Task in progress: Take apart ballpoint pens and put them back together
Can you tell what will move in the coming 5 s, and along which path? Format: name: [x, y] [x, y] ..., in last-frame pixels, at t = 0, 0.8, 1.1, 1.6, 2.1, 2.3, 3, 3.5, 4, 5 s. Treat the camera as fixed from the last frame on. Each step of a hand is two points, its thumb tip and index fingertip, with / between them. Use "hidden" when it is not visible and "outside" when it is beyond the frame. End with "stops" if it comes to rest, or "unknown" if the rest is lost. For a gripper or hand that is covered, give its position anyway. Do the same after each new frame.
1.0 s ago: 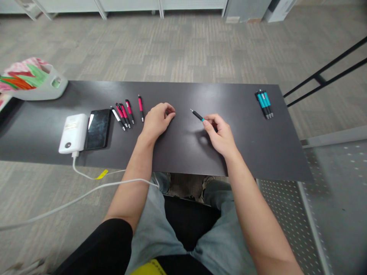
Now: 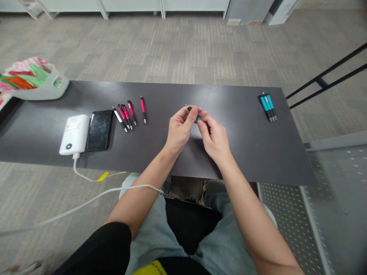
teal pen barrel: [200, 120] [204, 119] [204, 120] [205, 122] hidden hidden hidden hidden hidden [233, 125]
black pen grip section: [191, 111] [198, 109] [197, 109] [199, 110] [197, 110] [190, 104] [184, 113] [181, 116] [184, 116] hidden
white ink refill: hidden hidden hidden hidden [204, 118] [203, 115] [209, 114] [206, 115] [203, 116] [214, 114]
left hand: [200, 104]/[199, 112] [204, 111]/[199, 109] [203, 111]/[195, 109] [206, 112]/[196, 110] [204, 104]/[193, 107] [195, 96]/[187, 101] [185, 115]/[185, 110] [179, 123]/[185, 112] [184, 124]/[185, 111] [187, 116]/[189, 116]
right hand: [192, 121]/[191, 119] [195, 119]/[201, 119] [193, 120]/[199, 122] [201, 114]/[200, 122] [202, 116]/[200, 120] [203, 116]/[205, 123] [208, 115]/[211, 121] [206, 116]/[209, 121] [203, 118]/[207, 123] [218, 117]/[219, 121]

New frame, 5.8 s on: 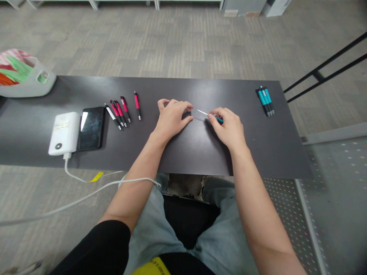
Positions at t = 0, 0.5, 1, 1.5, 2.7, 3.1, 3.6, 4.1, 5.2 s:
teal pen barrel: [219, 119] [219, 119] [219, 119] [226, 117] [212, 116] [212, 116] [216, 113] [210, 115] [204, 115]
white ink refill: [203, 112] [202, 112] [200, 110] [196, 111] [192, 114] stops
left hand: [190, 117]/[193, 111] [187, 115]/[190, 110] [186, 107]/[188, 108] [192, 116]/[191, 120] [194, 117]/[197, 115] [191, 115]/[197, 113] [193, 118]/[199, 115] [197, 122]/[200, 122] [159, 100]/[158, 95]
right hand: [208, 115]/[208, 118] [206, 115]/[207, 119] [207, 113]/[207, 114] [213, 109]/[218, 107] [207, 119]/[210, 115] [210, 119]/[208, 116] [215, 117]/[215, 114] [206, 119]/[203, 116] [213, 114]/[214, 108]

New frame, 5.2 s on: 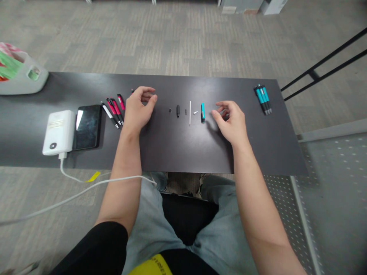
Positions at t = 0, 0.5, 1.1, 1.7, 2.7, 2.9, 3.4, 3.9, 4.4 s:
teal pen barrel: [203, 113] [203, 111] [208, 112] [217, 98] [203, 108] [201, 106] [164, 89] [174, 98] [183, 109]
white ink refill: [190, 112] [190, 112] [190, 112] [190, 112] [190, 112] [190, 112] [191, 112] [204, 112] [210, 105]
small white click piece: [196, 112] [196, 112] [195, 113] [199, 101] [197, 102] hidden hidden hidden hidden
left hand: [157, 98]/[156, 92] [180, 106]/[182, 103] [197, 113]/[194, 115] [196, 103]/[194, 103] [204, 103]/[194, 96] [209, 105]/[198, 102] [168, 76]/[166, 77] [184, 97]/[182, 95] [189, 110]/[190, 108]
right hand: [212, 113]/[213, 106] [203, 118]/[201, 114] [209, 114]/[213, 117] [217, 99]/[212, 98] [203, 112]/[201, 111] [201, 112]/[200, 110] [190, 125]/[188, 121] [210, 116]/[212, 121] [216, 112]/[220, 112]

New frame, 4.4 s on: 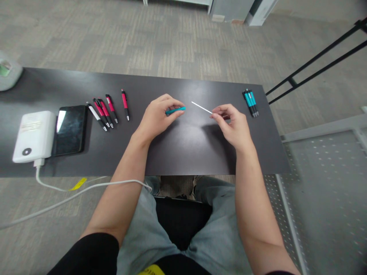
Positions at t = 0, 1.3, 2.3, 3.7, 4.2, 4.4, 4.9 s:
teal pen barrel: [175, 111] [184, 111] [184, 112] [166, 113] [180, 117] stops
white ink refill: [202, 108] [195, 109] [194, 110] [180, 106] [198, 110] stops
small pen spring: hidden hidden hidden [198, 103] [210, 106] stops
left hand: [182, 112]/[183, 110] [190, 113]/[188, 112] [193, 116]/[190, 114] [173, 115]/[174, 113] [189, 119]/[188, 117] [193, 120]/[189, 118] [188, 119]/[188, 118]
right hand: [208, 114]/[212, 115] [190, 107]/[193, 110] [192, 107]/[191, 111] [194, 102]/[199, 103] [212, 102]/[214, 104] stops

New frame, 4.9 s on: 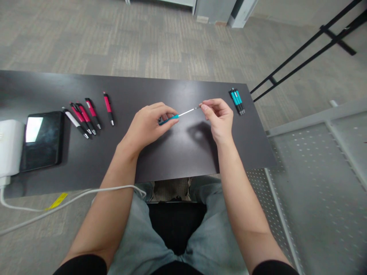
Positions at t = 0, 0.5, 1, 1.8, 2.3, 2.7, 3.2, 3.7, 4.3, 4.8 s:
teal pen barrel: [170, 119] [172, 120] [176, 119] [177, 118] [163, 108] [145, 106] [146, 108] [149, 109] [169, 118] [169, 119]
black pen grip section: hidden hidden hidden hidden hidden [161, 118] [161, 117] [174, 103] [201, 102] [196, 103]
white ink refill: [187, 112] [187, 113] [189, 114] [189, 114] [171, 97] [151, 94] [153, 98] [157, 99] [180, 112] [180, 112]
small pen spring: [197, 107] [194, 110] [194, 111] [195, 111] [175, 92] [154, 88] [157, 93] [161, 94] [185, 108] hidden
left hand: [177, 120]/[177, 119] [182, 121]/[180, 120] [183, 121]/[181, 121] [184, 123]/[178, 116] [167, 112]/[163, 105] [149, 109]/[145, 107] [149, 112]/[147, 109] [153, 112]/[150, 109] [172, 121]/[173, 118] [172, 122]/[173, 119]
right hand: [199, 103]/[203, 105] [186, 111]/[192, 105] [180, 116]/[183, 117] [177, 115]/[185, 118] [163, 123]/[170, 114] [158, 124]/[155, 115] [163, 121]/[160, 110] [171, 106]/[174, 103] [198, 97]/[204, 98] [196, 98]/[202, 100]

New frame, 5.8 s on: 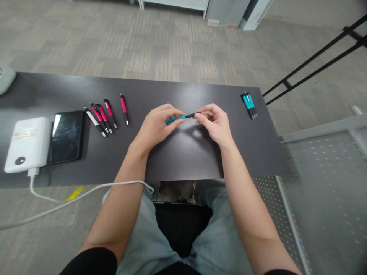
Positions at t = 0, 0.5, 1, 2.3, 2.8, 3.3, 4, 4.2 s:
teal pen barrel: [175, 119] [177, 121] [174, 118] [179, 118] [181, 118] [177, 116] [175, 116] [150, 105]
black pen grip section: [192, 115] [191, 118] [190, 116] [192, 117] [191, 117] [191, 115] [188, 115] [165, 100]
left hand: [183, 120]/[185, 119] [185, 122]/[186, 120] [181, 120]/[182, 118] [183, 119]/[184, 118] [181, 119]/[183, 119] [179, 117]/[180, 119] [178, 116]/[177, 118] [156, 106]/[157, 106]
right hand: [189, 114]/[199, 113] [188, 113]/[201, 122] [191, 112]/[194, 119] [191, 110]/[199, 125] [187, 110]/[197, 123] [186, 116]/[191, 115] [184, 117]/[190, 116] [183, 117]/[186, 109]

